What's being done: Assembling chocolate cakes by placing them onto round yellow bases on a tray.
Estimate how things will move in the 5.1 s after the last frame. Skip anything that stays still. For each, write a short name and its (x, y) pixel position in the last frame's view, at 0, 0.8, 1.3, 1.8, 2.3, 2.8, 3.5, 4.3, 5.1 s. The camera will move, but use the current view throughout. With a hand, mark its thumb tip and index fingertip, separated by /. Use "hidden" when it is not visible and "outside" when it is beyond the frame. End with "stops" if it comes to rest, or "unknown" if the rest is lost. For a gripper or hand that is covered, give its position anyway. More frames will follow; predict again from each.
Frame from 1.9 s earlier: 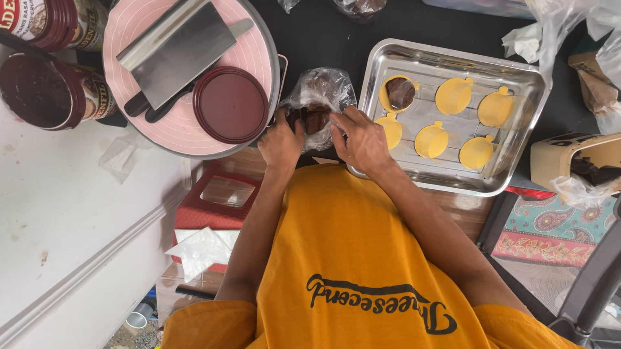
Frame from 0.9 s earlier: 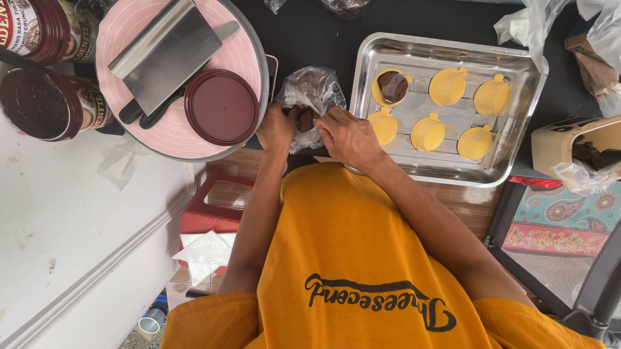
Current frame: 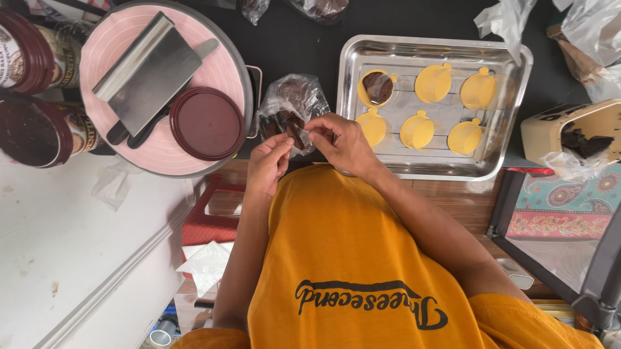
thin chocolate cake sliver: (302, 131) (436, 90) (442, 95) (432, 92) (397, 83) (380, 87) (385, 93) hidden hidden
left hand: (289, 140)/(293, 138) (397, 120)/(398, 65) (392, 112)/(397, 57) (387, 114)/(383, 62) (381, 112)/(381, 67) (375, 115)/(381, 68) (379, 116)/(380, 70) (372, 115)/(380, 70) (362, 99)/(348, 76)
right hand: (312, 137)/(308, 128) (428, 105)/(428, 100) (433, 109)/(432, 107) (423, 106)/(423, 104) (386, 98)/(392, 93) (370, 101)/(380, 99) (380, 110)/(378, 91) (378, 109)/(377, 96) (408, 87)/(404, 74)

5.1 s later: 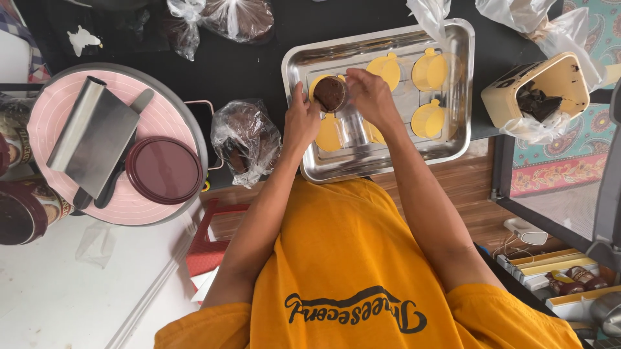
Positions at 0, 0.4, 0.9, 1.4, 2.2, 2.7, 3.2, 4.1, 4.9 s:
clear plastic bag of chocolate cake slices: (245, 139) (245, 139) (245, 139) (245, 139) (240, 142) (247, 151) (249, 143) (245, 148) (248, 152)
half-round chocolate cake piece: hidden hidden hidden hidden hidden hidden hidden (264, 162) (350, 92)
left hand: (315, 103)/(297, 82) (319, 98)/(307, 84) (319, 110)/(308, 93) (291, 144)/(290, 122) (249, 177)/(253, 179) (259, 191)/(254, 196) (257, 176)/(241, 166) (251, 176)/(230, 161) (253, 170)/(240, 160)
right hand: (355, 83)/(349, 70) (348, 90)/(344, 78) (362, 108)/(360, 95) (349, 152)/(351, 147) (248, 163)/(240, 156) (275, 152)/(247, 121) (266, 177)/(258, 152) (269, 178)/(276, 158) (355, 90)/(365, 78)

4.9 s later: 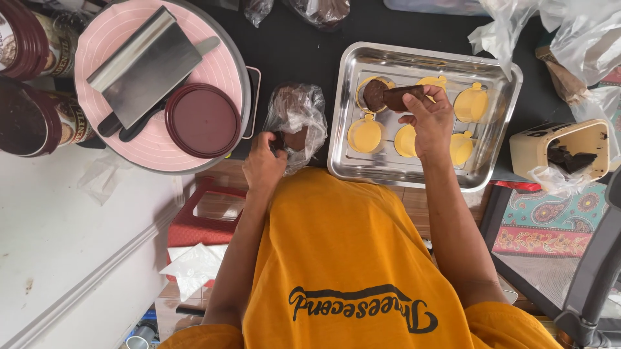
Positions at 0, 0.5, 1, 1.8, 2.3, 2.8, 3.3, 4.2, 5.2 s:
half-round chocolate cake piece: (402, 97) (396, 96) (381, 93) (378, 93) (376, 94) (377, 92) (378, 93) hidden (384, 86)
small chocolate cake piece: (277, 141) (273, 140) (274, 139) (343, 117) (356, 94) (356, 95) (357, 97) (384, 89) (375, 96)
left hand: (280, 149)/(270, 136) (279, 143)/(266, 140) (280, 141)/(268, 141) (349, 127)/(343, 115) (356, 92)/(353, 96) (356, 94)/(352, 97) (356, 95)/(353, 98) (389, 83)/(389, 77) (370, 125)/(369, 113)
right hand: (408, 96)/(419, 88) (399, 99)/(409, 92) (382, 97)/(391, 85) (384, 99)/(389, 86) (380, 100)/(383, 91) (375, 104)/(380, 91) (376, 102)/(379, 89) (396, 98)/(396, 74) (382, 97)/(388, 93)

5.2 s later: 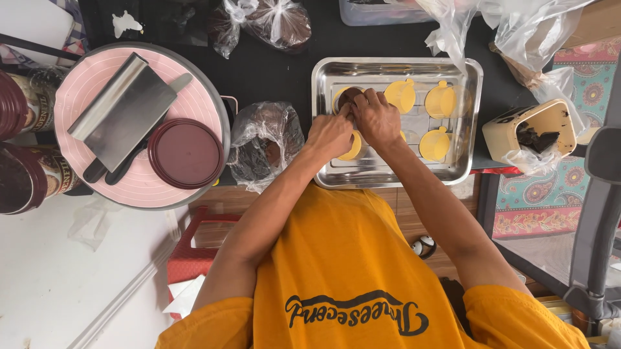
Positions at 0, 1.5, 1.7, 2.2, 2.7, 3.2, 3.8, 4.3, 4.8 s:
clear plastic bag of chocolate cake slices: (265, 142) (265, 142) (265, 142) (265, 142) (260, 133) (267, 138) (272, 133) stops
round chocolate cake slice: hidden hidden hidden hidden hidden (278, 155) (285, 151) (289, 147) (293, 144)
left hand: (347, 134)/(344, 123) (346, 129)/(349, 113) (347, 130)/(349, 114) (347, 130)/(352, 116) (262, 166)/(249, 151) (283, 171)/(258, 150) (283, 170)/(263, 147) (282, 163)/(271, 145) (287, 161)/(276, 141)
right hand: (354, 106)/(358, 101) (362, 122)/(357, 103) (371, 119)/(361, 102) (361, 105)/(362, 99) (279, 172)/(268, 163) (291, 171)/(291, 142) (292, 168)/(298, 139) (297, 164)/(301, 133) (295, 163)/(301, 136)

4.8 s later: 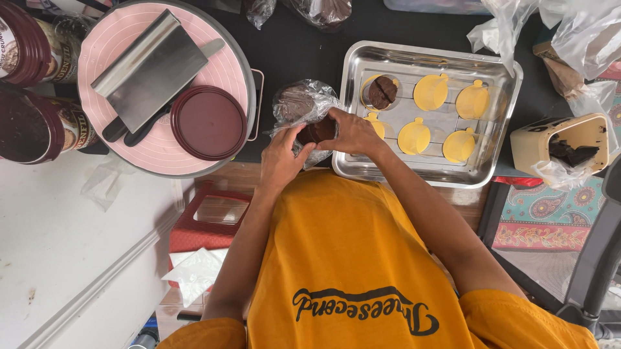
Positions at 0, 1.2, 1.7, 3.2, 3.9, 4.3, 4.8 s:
clear plastic bag of chocolate cake slices: (304, 112) (297, 118) (303, 124) stops
round chocolate cake slice: (318, 130) (314, 145) (392, 137) (381, 132) (372, 136) stops
left hand: (312, 147)/(303, 124) (290, 144)/(283, 126) (292, 145)/(296, 132) (309, 142)/(317, 133) (353, 172)/(355, 161) (359, 157)/(353, 144) (358, 161)/(356, 152)
right hand: (318, 149)/(327, 123) (315, 175)/(312, 124) (378, 155)/(402, 118) (382, 154)/(399, 122) (384, 147)/(397, 121) (383, 148)/(400, 120) (383, 148)/(404, 119)

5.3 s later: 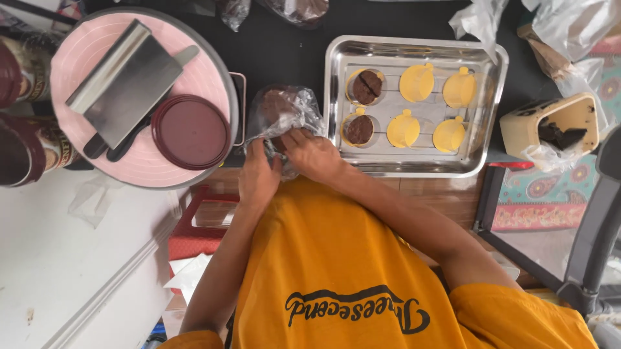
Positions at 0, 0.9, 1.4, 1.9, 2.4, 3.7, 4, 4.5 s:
round chocolate cake slice: (281, 142) (291, 140) (297, 137) (294, 138) (297, 138) (294, 140) stops
left hand: (275, 155)/(262, 134) (288, 155)/(276, 130) (293, 157)/(270, 121) (295, 149)/(274, 125) (295, 148)/(277, 126) (292, 154)/(283, 130) (292, 154)/(282, 130) (294, 149)/(282, 132)
right hand: (283, 150)/(280, 141) (294, 154)/(301, 126) (306, 148)/(303, 121) (299, 154)/(299, 126) (309, 148)/(302, 123) (292, 149)/(300, 130) (296, 143)/(299, 129) (304, 139)/(299, 126)

